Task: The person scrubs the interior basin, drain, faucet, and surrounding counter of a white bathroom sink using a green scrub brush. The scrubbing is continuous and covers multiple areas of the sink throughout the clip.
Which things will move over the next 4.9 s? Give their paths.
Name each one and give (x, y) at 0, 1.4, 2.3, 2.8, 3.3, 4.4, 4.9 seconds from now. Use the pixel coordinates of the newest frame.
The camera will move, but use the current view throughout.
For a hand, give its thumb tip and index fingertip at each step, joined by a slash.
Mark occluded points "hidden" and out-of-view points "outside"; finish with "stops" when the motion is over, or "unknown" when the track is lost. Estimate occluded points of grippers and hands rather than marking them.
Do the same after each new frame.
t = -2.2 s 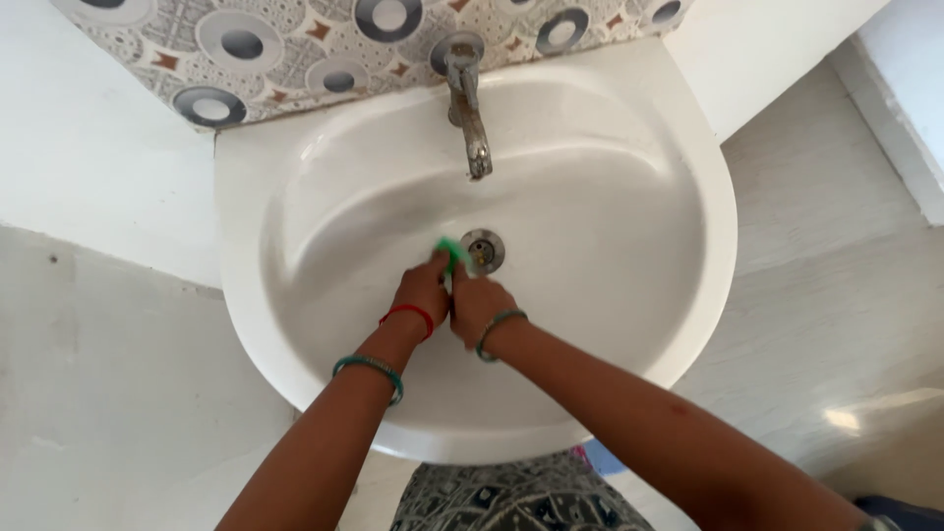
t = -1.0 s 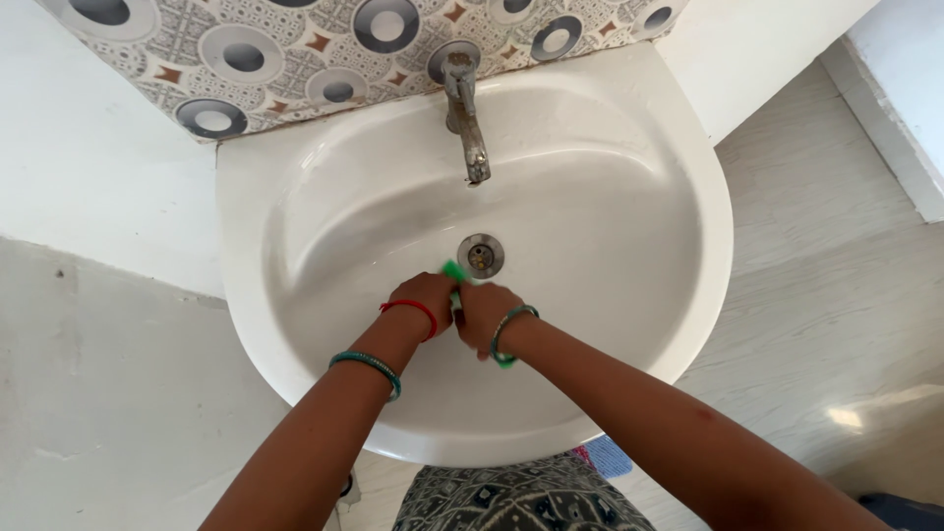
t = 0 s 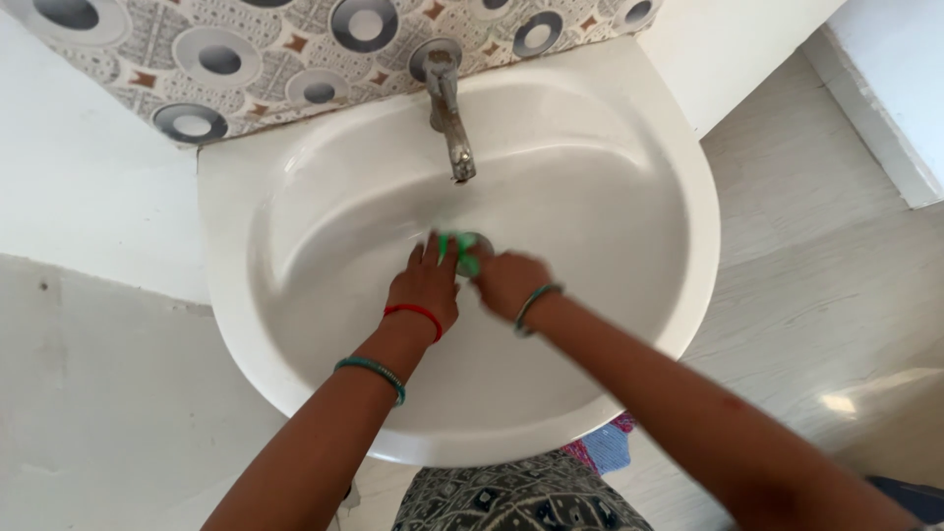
green scrub brush: (484, 263) (507, 225) (536, 267) (411, 283) (403, 291) (525, 352) (612, 286)
left hand: (452, 290)/(454, 238) (457, 240)/(466, 224) (485, 285)/(495, 267) (357, 290)/(367, 276) (344, 299)/(349, 287) (486, 338)/(505, 330) (571, 285)/(585, 265)
right hand: (481, 285)/(479, 255) (503, 229)/(486, 225) (537, 264)/(518, 265) (414, 291)/(393, 281) (411, 304)/(382, 296) (537, 357)/(513, 347) (619, 304)/(611, 294)

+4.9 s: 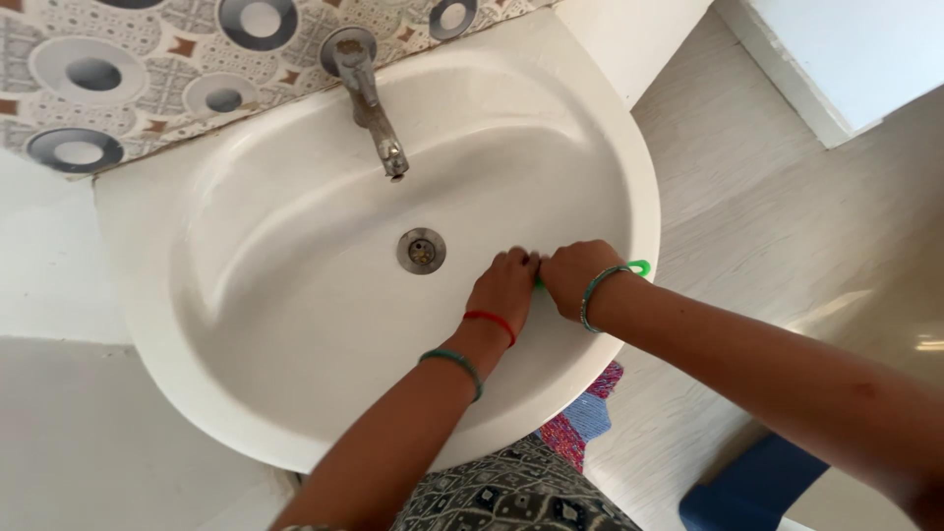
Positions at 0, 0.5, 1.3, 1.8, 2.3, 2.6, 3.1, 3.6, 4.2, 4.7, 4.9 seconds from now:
green scrub brush: (565, 277) (404, 362) (423, 340) (427, 240) (409, 247) (418, 237) (463, 233) (402, 268) (539, 228) (409, 346) (375, 322)
left hand: (524, 282)/(535, 258) (375, 350)/(382, 336) (396, 326)/(402, 322) (380, 292)/(382, 246) (390, 309)/(368, 261) (403, 309)/(378, 260) (436, 297)/(419, 250) (376, 323)/(349, 282) (500, 276)/(492, 235) (369, 359)/(380, 357) (352, 350)/(341, 318)
right hand: (573, 296)/(565, 286) (413, 379)/(399, 334) (430, 348)/(414, 321) (443, 259)/(410, 244) (408, 258)/(375, 243) (431, 253)/(392, 239) (472, 248)/(436, 229) (403, 278)/(365, 265) (541, 237)/(511, 225) (418, 355)/(401, 341) (381, 341)/(362, 300)

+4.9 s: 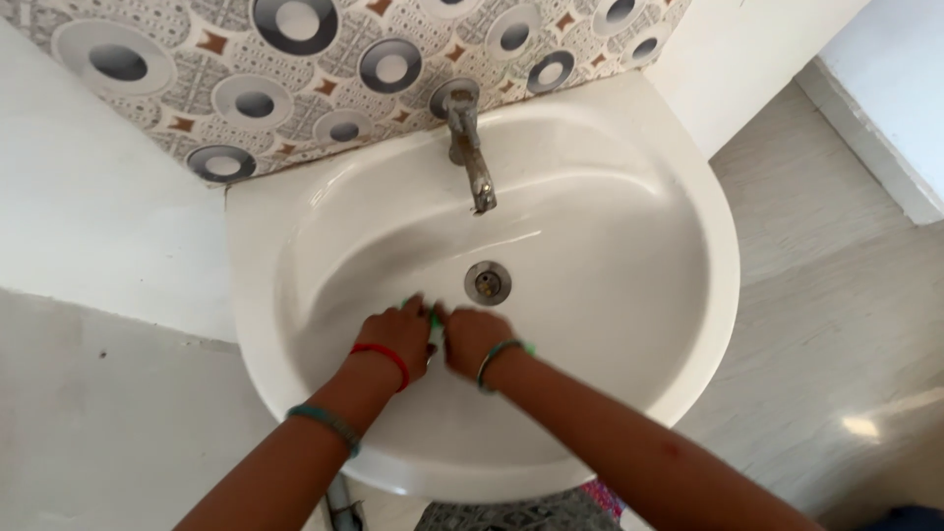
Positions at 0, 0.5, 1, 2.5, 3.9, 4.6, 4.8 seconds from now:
green scrub brush: (450, 327) (484, 343) (509, 348) (571, 279) (543, 110) (555, 135) (506, 157)
left hand: (427, 351)/(420, 321) (466, 355)/(469, 342) (473, 357)/(464, 350) (522, 312)/(526, 289) (477, 118)/(477, 104) (468, 101)/(460, 73) (481, 125)/(416, 79)
right hand: (454, 346)/(439, 306) (477, 360)/(485, 351) (506, 359)/(497, 342) (575, 283)/(558, 263) (554, 111)/(527, 108) (566, 140)/(542, 139) (513, 162)/(494, 165)

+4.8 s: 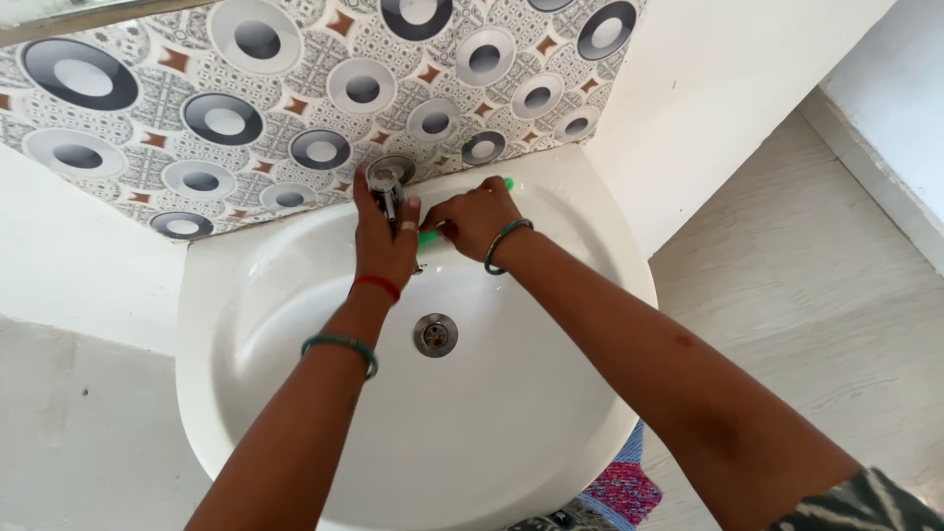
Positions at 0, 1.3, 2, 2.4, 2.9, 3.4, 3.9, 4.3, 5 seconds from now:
green scrub brush: (445, 227) (472, 200) (439, 220) (293, 331) (300, 306) (340, 275) (259, 328) (241, 305) (252, 315)
left hand: (412, 204)/(358, 167) (415, 275)/(386, 230) (395, 277)/(381, 226) (229, 280)/(223, 245) (286, 299)/(273, 243) (288, 290)/(273, 243) (212, 277)/(204, 246) (194, 321)/(203, 285) (209, 344)/(210, 309)
right hand: (452, 231)/(436, 234) (475, 208)/(463, 202) (442, 246)/(435, 194) (298, 341)/(271, 302) (302, 329)/(284, 291) (342, 294)/(340, 255) (268, 344)/(245, 311) (245, 311)/(216, 300) (273, 315)/(247, 308)

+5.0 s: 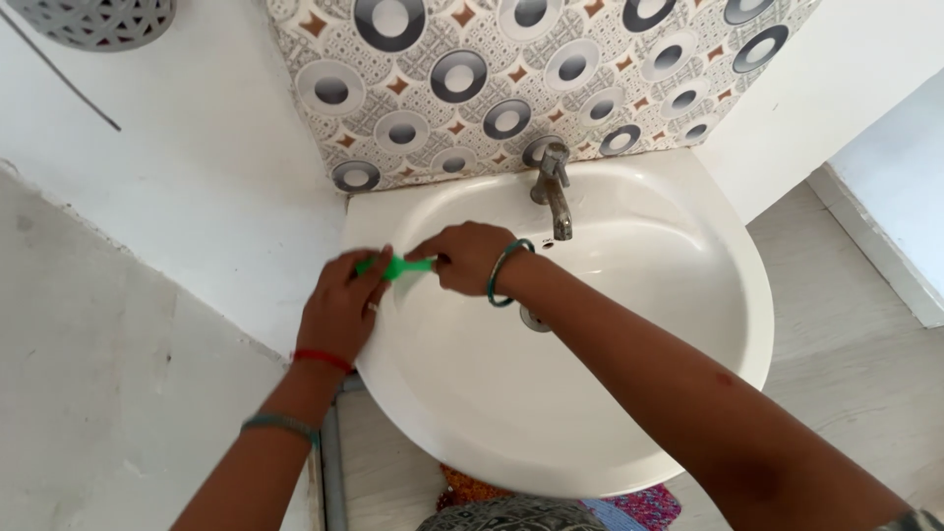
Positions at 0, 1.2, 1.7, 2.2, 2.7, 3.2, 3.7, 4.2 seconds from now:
green scrub brush: (423, 265) (417, 250) (437, 268) (443, 278) (464, 259) (483, 255) (519, 260) (540, 249)
left hand: (381, 288)/(393, 254) (382, 259)/(391, 227) (399, 281)/(412, 247) (412, 282)/(430, 247) (442, 253)/(449, 214) (474, 263)/(478, 215) (502, 266)/(516, 215) (520, 249)/(540, 207)
right hand: (445, 268)/(413, 261) (431, 251)/(402, 240) (457, 268)/(428, 259) (458, 293)/(436, 265) (468, 271)/(458, 242) (482, 255)/(480, 273) (515, 259)/(508, 264) (540, 251)/(536, 253)

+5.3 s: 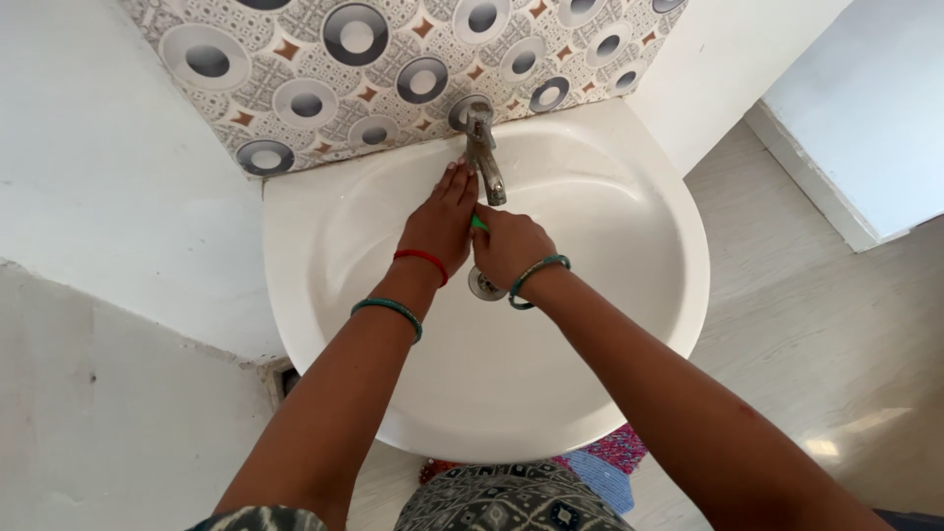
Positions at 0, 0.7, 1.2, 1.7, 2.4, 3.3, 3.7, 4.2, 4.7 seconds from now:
green scrub brush: (479, 223) (471, 212) (474, 219) (468, 221) (459, 221) (416, 244) (415, 246) (441, 243) (481, 222)
left hand: (465, 218)/(471, 171) (460, 212)/(462, 164) (459, 213)/(462, 166) (452, 213)/(451, 168) (435, 210)/(433, 169) (395, 235)/(383, 190) (400, 233)/(387, 188) (428, 229)/(420, 181) (468, 213)/(470, 169)
right hand: (480, 234)/(475, 220) (469, 221)/(466, 205) (471, 226)/(466, 214) (467, 232)/(461, 217) (451, 227)/(452, 226) (407, 251)/(408, 247) (405, 251)/(405, 244) (438, 254)/(429, 234) (476, 227)/(480, 221)

